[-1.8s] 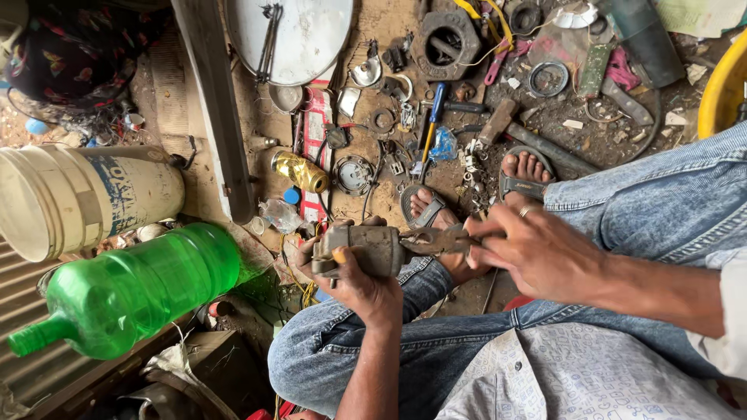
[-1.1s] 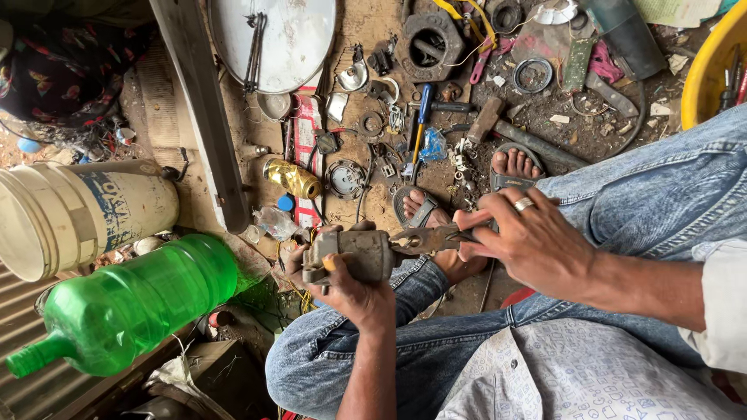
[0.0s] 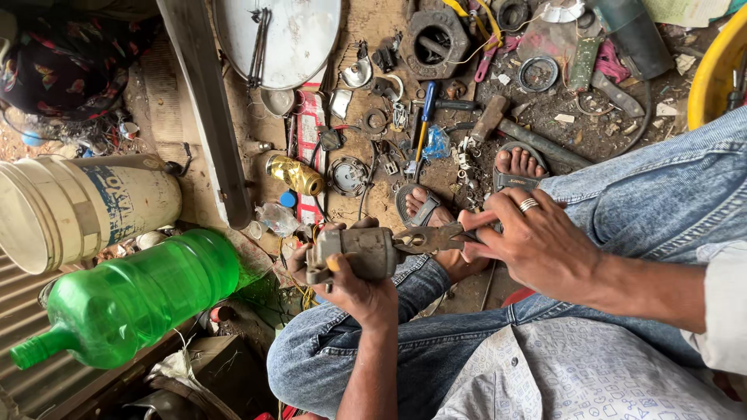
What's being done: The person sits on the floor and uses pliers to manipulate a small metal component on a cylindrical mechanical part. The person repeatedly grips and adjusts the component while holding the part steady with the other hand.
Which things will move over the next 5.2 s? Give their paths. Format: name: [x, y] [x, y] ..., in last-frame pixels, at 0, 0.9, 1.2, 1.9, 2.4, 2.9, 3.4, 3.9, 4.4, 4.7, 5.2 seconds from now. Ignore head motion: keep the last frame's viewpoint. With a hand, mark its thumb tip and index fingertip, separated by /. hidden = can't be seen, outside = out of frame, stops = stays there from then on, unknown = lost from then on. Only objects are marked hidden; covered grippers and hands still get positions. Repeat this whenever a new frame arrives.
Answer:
red-handled pliers: [451, 237] [457, 255] [452, 233] [450, 233] [458, 258] [455, 244] [452, 245] [448, 236] [450, 233] [456, 251] [454, 251]
left hand: [336, 263]/[306, 250] [338, 261]/[309, 245] [338, 256]/[306, 246] [334, 257]/[303, 250] [336, 272]/[302, 253] [337, 263]/[307, 246] [331, 259]/[304, 245] [332, 254]/[308, 248] [357, 254]/[305, 248] [355, 265]/[305, 244] [354, 262]/[305, 244]
right hand: [473, 253]/[488, 243] [514, 282]/[510, 277] [482, 246]/[477, 235] [480, 246]/[477, 236] [511, 292]/[478, 277] [498, 261]/[484, 264] [486, 265]/[482, 256] [472, 248]/[474, 244] [475, 253]/[476, 245] [507, 274]/[497, 273] [491, 274]/[501, 274]

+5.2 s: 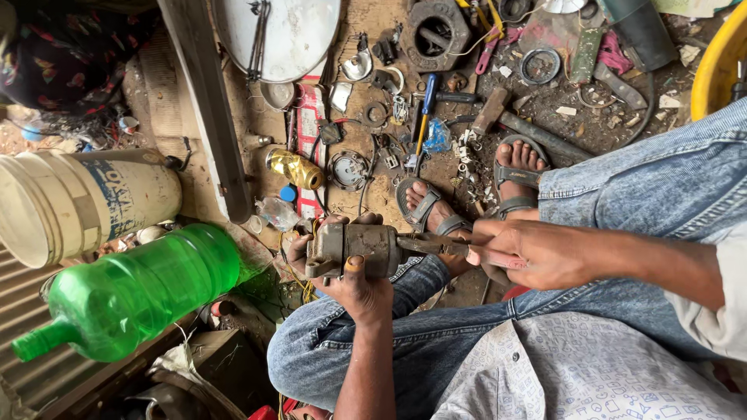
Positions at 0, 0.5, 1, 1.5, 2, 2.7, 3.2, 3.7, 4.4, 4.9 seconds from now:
red-handled pliers: [456, 247] [453, 240] [453, 234] [454, 231] [458, 230] [458, 239] [455, 233] [458, 227] [457, 242] [456, 238]
right hand: [493, 271]/[503, 271] [484, 258]/[484, 258] [484, 251]/[486, 247] [478, 248]/[484, 239] [480, 245]/[489, 237] [493, 260]/[480, 259] [495, 253]/[497, 256] [489, 244]/[486, 240] [506, 267]/[510, 268] [493, 257]/[486, 259]

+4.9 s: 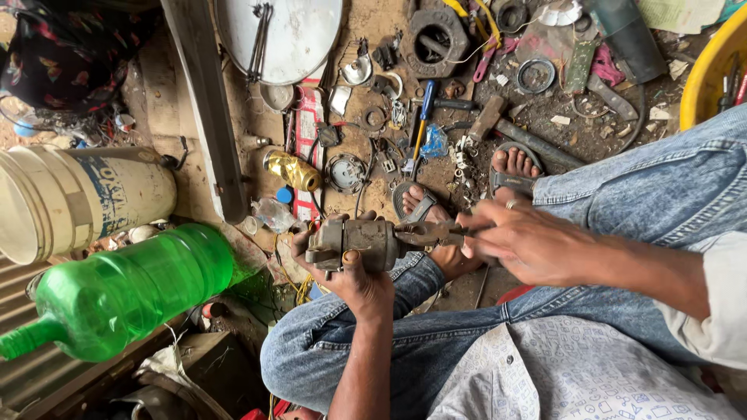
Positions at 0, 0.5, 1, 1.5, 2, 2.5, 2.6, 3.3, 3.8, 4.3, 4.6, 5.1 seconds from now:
left hand: [350, 258]/[304, 232] [344, 252]/[304, 231] [348, 257]/[304, 233] [352, 250]/[305, 232] [347, 238]/[306, 229] [330, 245]/[305, 226] [322, 243]/[319, 224] [322, 255]/[312, 225] [330, 257]/[303, 231] stops
right hand: [486, 253]/[479, 255] [480, 244]/[473, 245] [479, 241]/[477, 233] [479, 240]/[482, 236] [472, 236]/[472, 225] [499, 257]/[492, 263] [496, 259]/[505, 261] [498, 268]/[486, 273] [476, 247]/[477, 232] [472, 245]/[477, 236] [502, 266]/[505, 273] [499, 258]/[484, 262]

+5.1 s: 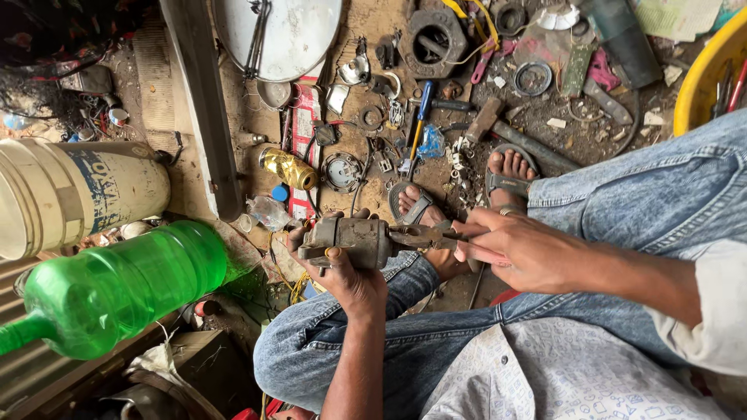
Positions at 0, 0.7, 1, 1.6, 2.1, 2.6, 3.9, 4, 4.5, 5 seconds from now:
red-handled pliers: [445, 239] [446, 237] [448, 233] [449, 239] [447, 225] [463, 164] [475, 152] stops
left hand: [330, 259]/[298, 228] [338, 252]/[301, 225] [355, 244]/[290, 217] [344, 240]/[337, 213] [346, 242]/[313, 213] [303, 232]/[322, 214] [345, 246]/[304, 223] [342, 244]/[302, 222] [365, 256]/[308, 227] [349, 254]/[304, 227]
right hand: [494, 259]/[479, 262] [495, 263]/[497, 263] [493, 260]/[494, 261] [491, 268]/[476, 264] [468, 247]/[463, 236] [480, 185]/[468, 162] [402, 242]/[406, 229] [401, 242]/[403, 228] [400, 233]/[398, 226] [395, 229]/[400, 223]

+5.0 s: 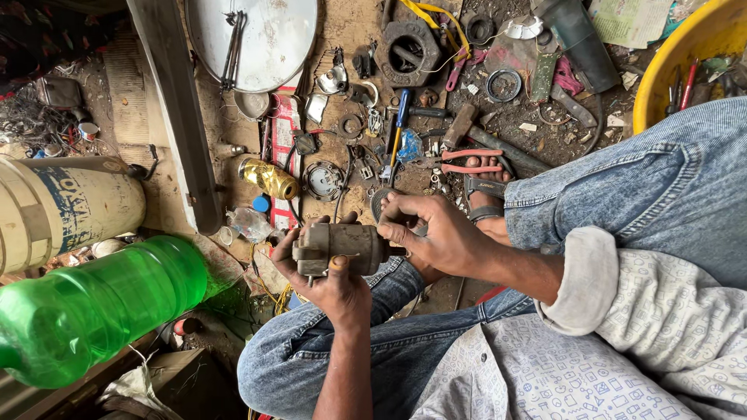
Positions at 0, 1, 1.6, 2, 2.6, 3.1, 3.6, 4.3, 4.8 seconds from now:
left hand: [342, 261]/[296, 236] [348, 271]/[298, 237] [334, 269]/[295, 236] [330, 267]/[295, 235] [326, 263]/[292, 232] [318, 255]/[295, 228] [319, 251]/[297, 230] [323, 243]/[295, 230] [330, 241]/[295, 228]

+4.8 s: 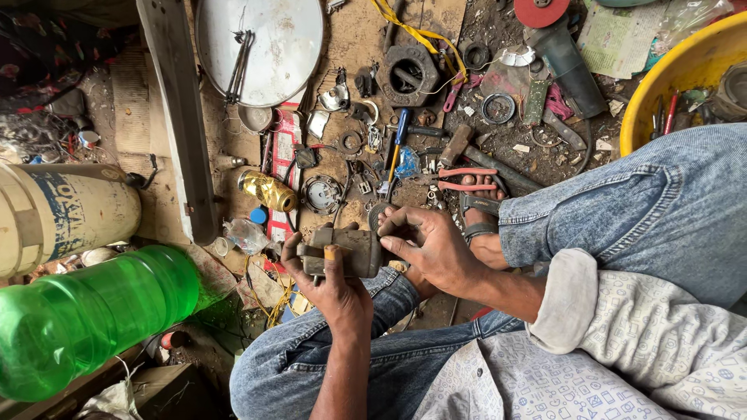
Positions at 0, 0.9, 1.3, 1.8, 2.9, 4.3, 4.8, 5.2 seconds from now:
cylindrical metal motor: [342, 252] [343, 251] [343, 253] [342, 254] [286, 264] [331, 260] [333, 257] [334, 249]
left hand: [332, 249]/[297, 237] [337, 249]/[296, 238] [333, 250]/[298, 238] [335, 252]/[298, 238] [249, 269]/[245, 263] [308, 250]/[297, 232] [310, 250]/[304, 231] [296, 246]/[309, 234]
right hand: [382, 244]/[382, 234] [385, 239]/[384, 231] [389, 243]/[388, 235] [388, 243]/[389, 234] [391, 215]/[399, 204] [361, 276]/[356, 253] [363, 270]/[360, 260] [437, 184]/[448, 159]

